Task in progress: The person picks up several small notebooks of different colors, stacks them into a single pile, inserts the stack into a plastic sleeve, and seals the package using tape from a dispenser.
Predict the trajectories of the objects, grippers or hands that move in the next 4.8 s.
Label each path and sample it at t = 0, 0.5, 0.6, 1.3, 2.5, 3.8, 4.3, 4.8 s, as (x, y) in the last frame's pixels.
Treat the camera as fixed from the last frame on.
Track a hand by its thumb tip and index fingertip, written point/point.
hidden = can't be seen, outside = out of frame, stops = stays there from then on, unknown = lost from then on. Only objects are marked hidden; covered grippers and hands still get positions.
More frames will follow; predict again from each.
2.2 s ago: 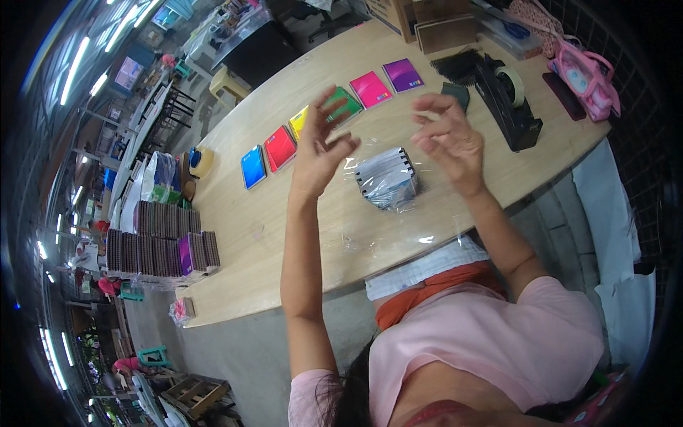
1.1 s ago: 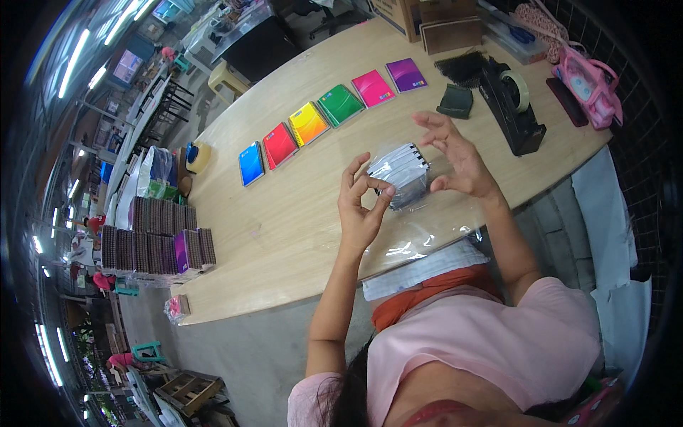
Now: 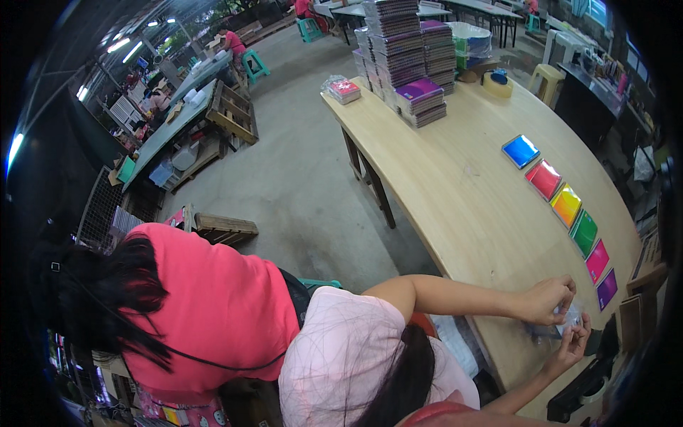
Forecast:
left hand: (558, 322)/(556, 313) (559, 318)/(571, 294) (560, 318)/(576, 281) (553, 309)/(563, 301) (542, 324)/(556, 320) (544, 327)/(556, 324) (546, 337)/(586, 316) (541, 318)/(561, 275)
right hand: (571, 328)/(571, 333) (569, 327)/(575, 324) (570, 326)/(582, 314) (563, 319)/(571, 310) (567, 368)/(574, 364) (564, 334)/(588, 343) (542, 337)/(561, 352) (549, 332)/(568, 323)

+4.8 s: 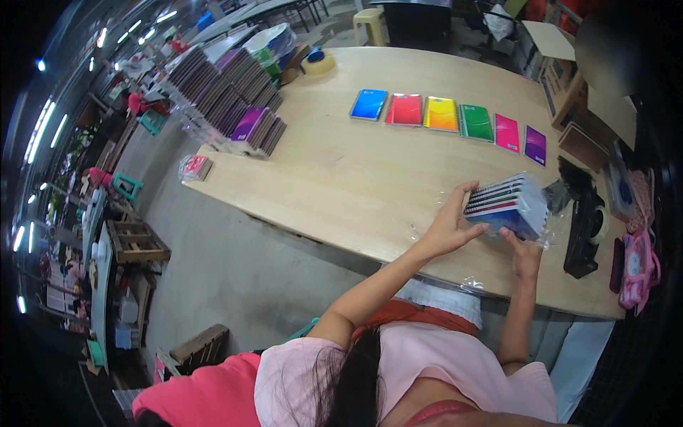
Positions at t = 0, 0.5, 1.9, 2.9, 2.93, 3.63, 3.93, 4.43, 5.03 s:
stack of small spiral notebooks in clear plastic wrap: (507, 208) (489, 220) (487, 210) (493, 214) (493, 214) (491, 220) stops
left hand: (487, 226)/(475, 178) (480, 193)/(491, 186) (484, 225)/(464, 189) (466, 251)/(496, 216) (465, 250)/(496, 217) (454, 258)/(501, 228) (454, 258)/(501, 230) (452, 306)/(480, 277) (469, 248)/(483, 216)
right hand: (505, 229)/(518, 206) (523, 229)/(526, 199) (506, 221)/(516, 203) (527, 215)/(518, 203) (526, 212)/(518, 202) (495, 211)/(496, 205) (489, 213)/(488, 205) (487, 212)/(497, 154) (485, 195)/(491, 163)

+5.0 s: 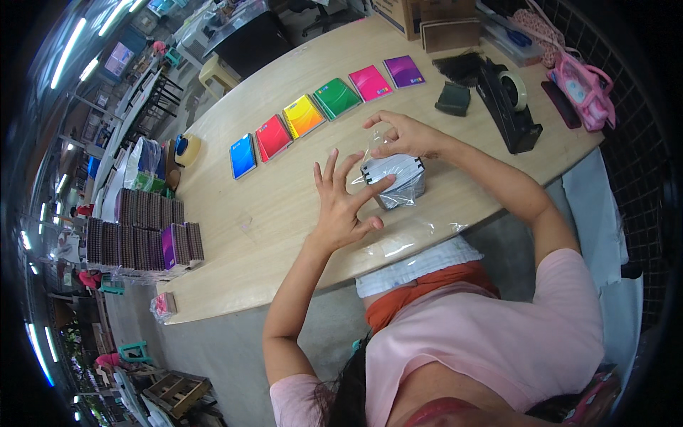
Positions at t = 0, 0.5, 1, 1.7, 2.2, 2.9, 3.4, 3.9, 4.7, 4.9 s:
left hand: (392, 224)/(388, 182) (391, 232)/(386, 182) (388, 230)/(384, 180) (393, 225)/(395, 178) (389, 228)/(390, 179) (372, 136)/(359, 121) (332, 114)/(316, 101) (364, 172)/(350, 161) (402, 181)/(386, 180) (397, 180)/(377, 182)
right hand: (375, 164)/(363, 128) (430, 105)/(433, 93) (529, 112)/(529, 113) (480, 144)/(478, 135) (376, 159)/(348, 107) (409, 172)/(411, 145) (453, 130)/(453, 98) (425, 164)/(426, 141) (413, 159)/(415, 149) (413, 154)/(417, 148)

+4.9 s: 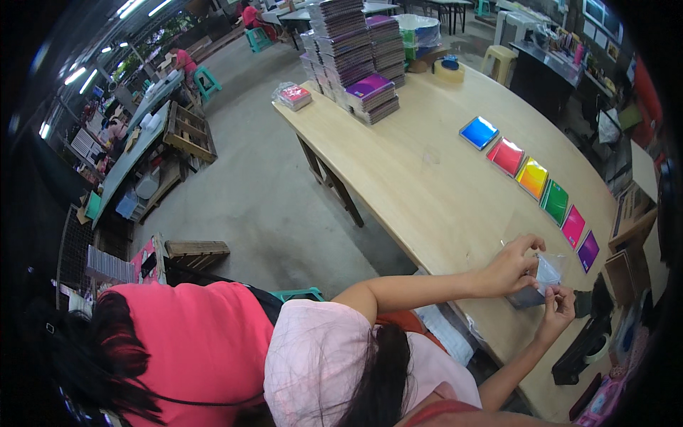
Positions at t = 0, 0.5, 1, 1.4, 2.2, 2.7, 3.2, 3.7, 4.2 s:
left hand: (533, 287)/(529, 273) (542, 287)/(537, 273) (541, 284)/(538, 274) (546, 276)/(543, 267) (544, 265)/(547, 236) (537, 267)/(543, 262) (541, 275)/(550, 262) (522, 289)/(540, 278) (526, 292)/(542, 284)
right hand: (547, 290)/(552, 292) (555, 282)/(556, 284) (554, 280)/(556, 281) (559, 274)/(560, 276) (556, 265)/(568, 264) (548, 273)/(552, 267) (540, 286)/(543, 283) (541, 290)/(542, 285) (586, 382)/(589, 381)

